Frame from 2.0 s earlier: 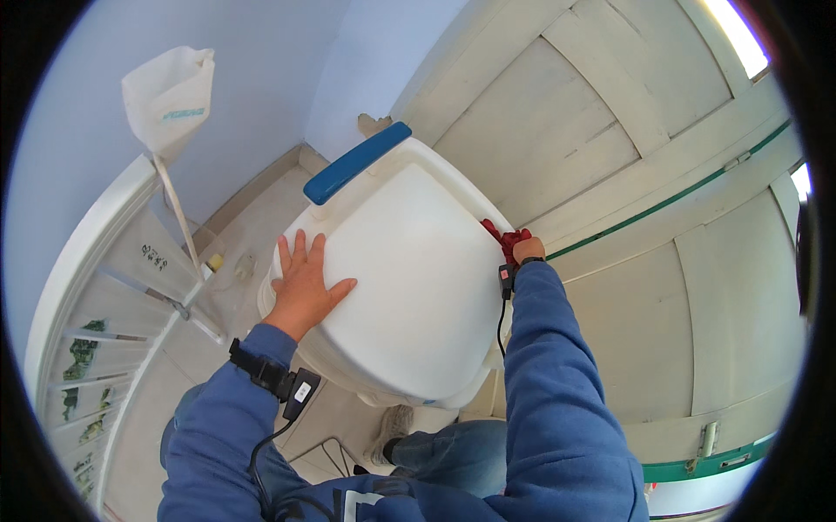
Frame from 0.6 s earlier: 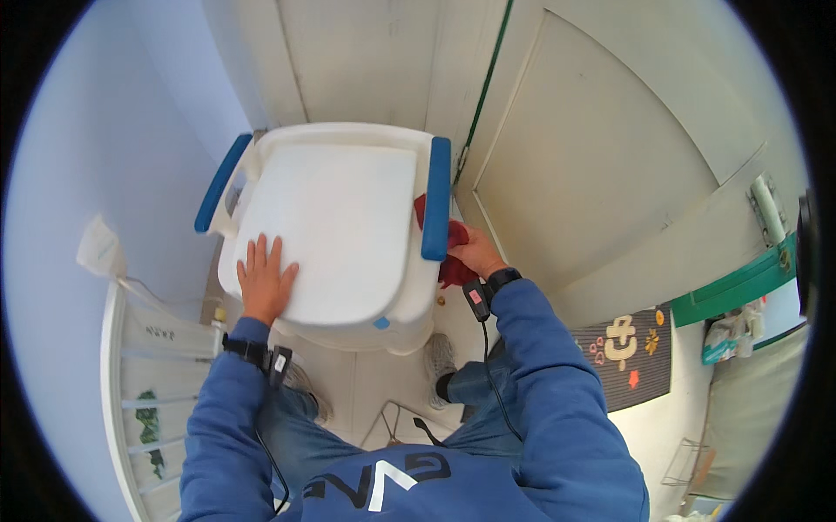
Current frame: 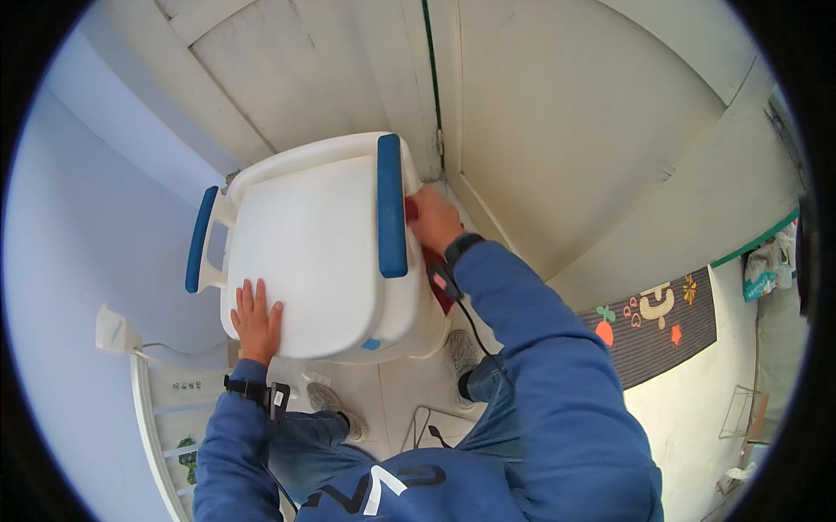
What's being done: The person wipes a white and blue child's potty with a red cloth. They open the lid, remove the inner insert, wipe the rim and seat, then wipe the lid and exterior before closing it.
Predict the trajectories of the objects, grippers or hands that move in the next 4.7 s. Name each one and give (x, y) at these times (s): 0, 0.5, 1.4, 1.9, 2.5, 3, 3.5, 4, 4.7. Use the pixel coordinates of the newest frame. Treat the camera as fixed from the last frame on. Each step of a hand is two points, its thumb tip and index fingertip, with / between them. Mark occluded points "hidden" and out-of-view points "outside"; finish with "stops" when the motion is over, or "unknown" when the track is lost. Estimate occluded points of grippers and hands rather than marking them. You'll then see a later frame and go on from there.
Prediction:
red cloth: (425, 248) (434, 249) (401, 313) (407, 301) (431, 270) (430, 170) (442, 281) (438, 295) (438, 206)
left hand: (278, 307)/(259, 283) (281, 300)/(260, 278) (287, 293)/(265, 273) (278, 296)/(257, 274) unknown
right hand: (413, 219)/(408, 207) (421, 247)/(423, 235) (409, 327)/(404, 312) (403, 311)/(415, 293) (425, 262)/(429, 253) (423, 173)/(429, 166) (432, 281)/(438, 276) (429, 287)/(430, 284) (438, 201)/(432, 205)

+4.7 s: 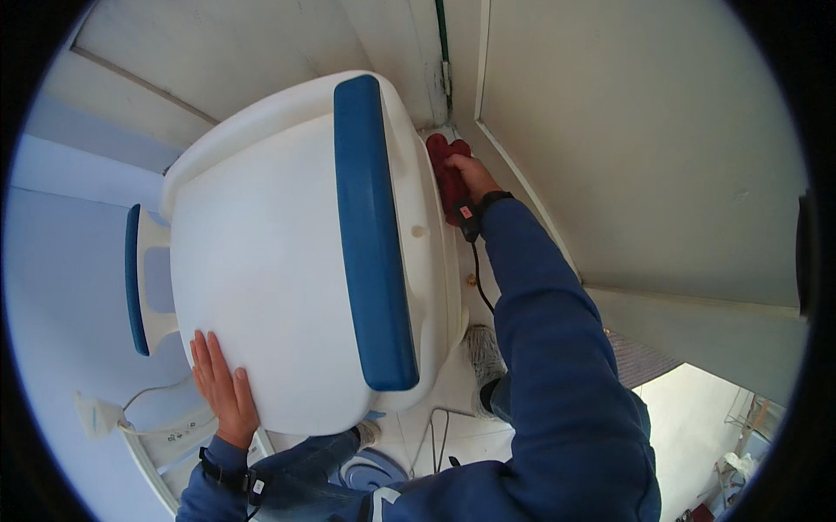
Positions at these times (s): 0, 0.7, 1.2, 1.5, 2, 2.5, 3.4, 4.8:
red cloth: (447, 166) (421, 367) (457, 324) (462, 267) (503, 272) (250, 378) (406, 424) (456, 292)
left hand: (238, 369)/(209, 335) (239, 341)/(211, 312) (244, 333)/(215, 306) (242, 333)/(214, 306) (245, 333)/(215, 306) (253, 329)/(221, 304) (248, 333)/(217, 306) (236, 352)/(210, 321)
right hand: (447, 161)/(439, 164) (425, 344)/(426, 338) (457, 310)/(455, 308) (451, 275)/(449, 259) (512, 253)/(501, 230) (294, 389)/(250, 372) (411, 423)/(401, 400) (456, 273)/(451, 276)

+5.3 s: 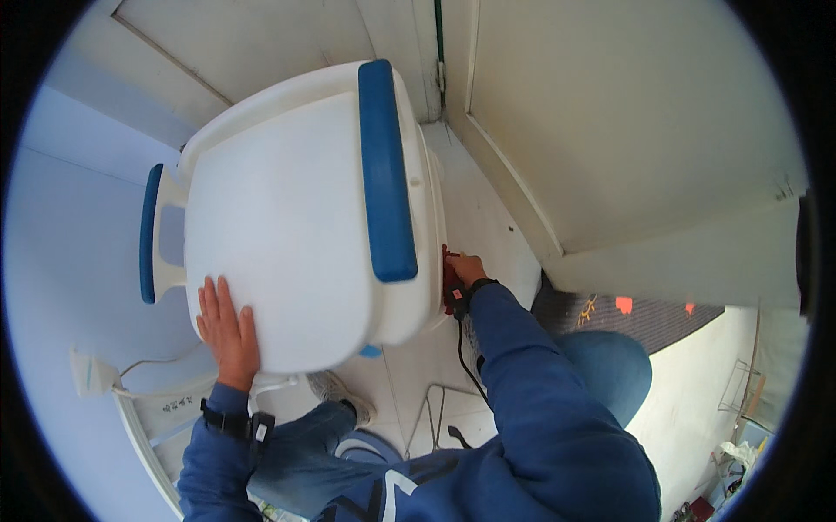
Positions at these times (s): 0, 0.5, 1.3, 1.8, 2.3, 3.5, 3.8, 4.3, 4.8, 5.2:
red cloth: (449, 274) (440, 171) (456, 313) (391, 371) (339, 410) (442, 303) (343, 317) (369, 322) (332, 321) (331, 323)
left hand: (244, 310)/(219, 279) (241, 324)/(217, 289) (252, 299)/(223, 272) (232, 301)/(207, 281) (322, 403)/(324, 375) (405, 306)/(416, 305) (321, 314)/(330, 315) (352, 321)/(356, 322) (319, 319)/(322, 320) (319, 321)/(313, 322)
right hand: (448, 259)/(446, 262) (432, 152)/(433, 162) (456, 277)/(452, 282) (384, 340)/(376, 352) (318, 391)/(322, 392) (318, 297)/(279, 272) (314, 301)/(280, 272) stops

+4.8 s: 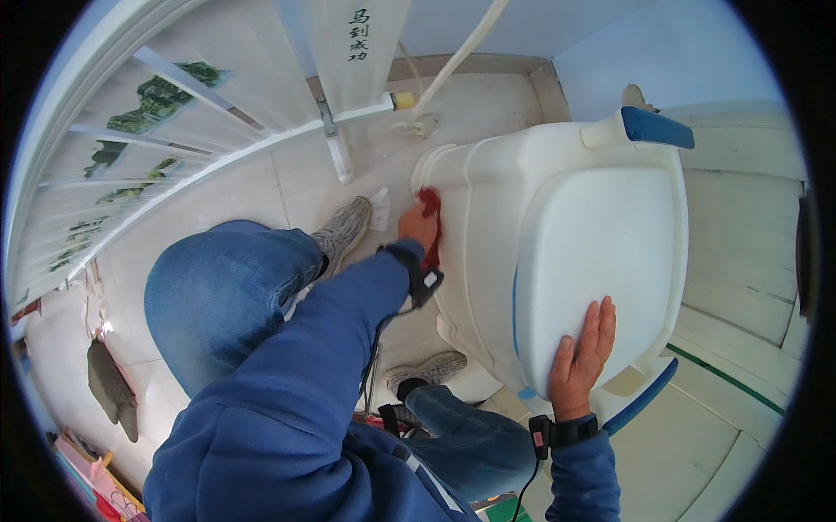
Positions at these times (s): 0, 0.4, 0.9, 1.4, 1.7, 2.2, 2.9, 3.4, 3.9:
red cloth: (431, 224) (428, 223) (425, 208) (431, 273) (459, 355) (434, 315) (422, 293) (426, 307) (423, 295)
left hand: (434, 211)/(427, 207) (431, 209)/(422, 196) (427, 198)/(419, 180) (433, 272)/(426, 258) (465, 341)/(467, 334) (442, 292)/(456, 294) (425, 274)/(433, 268) (418, 291)/(432, 287) (423, 300)/(428, 287)
right hand: (567, 339)/(595, 304) (568, 337)/(594, 303) (564, 339)/(594, 304) (567, 335)/(595, 301) (568, 330)/(593, 300) (469, 377)/(486, 355) (559, 335)/(588, 308) (545, 335)/(576, 295) (544, 332)/(576, 293)

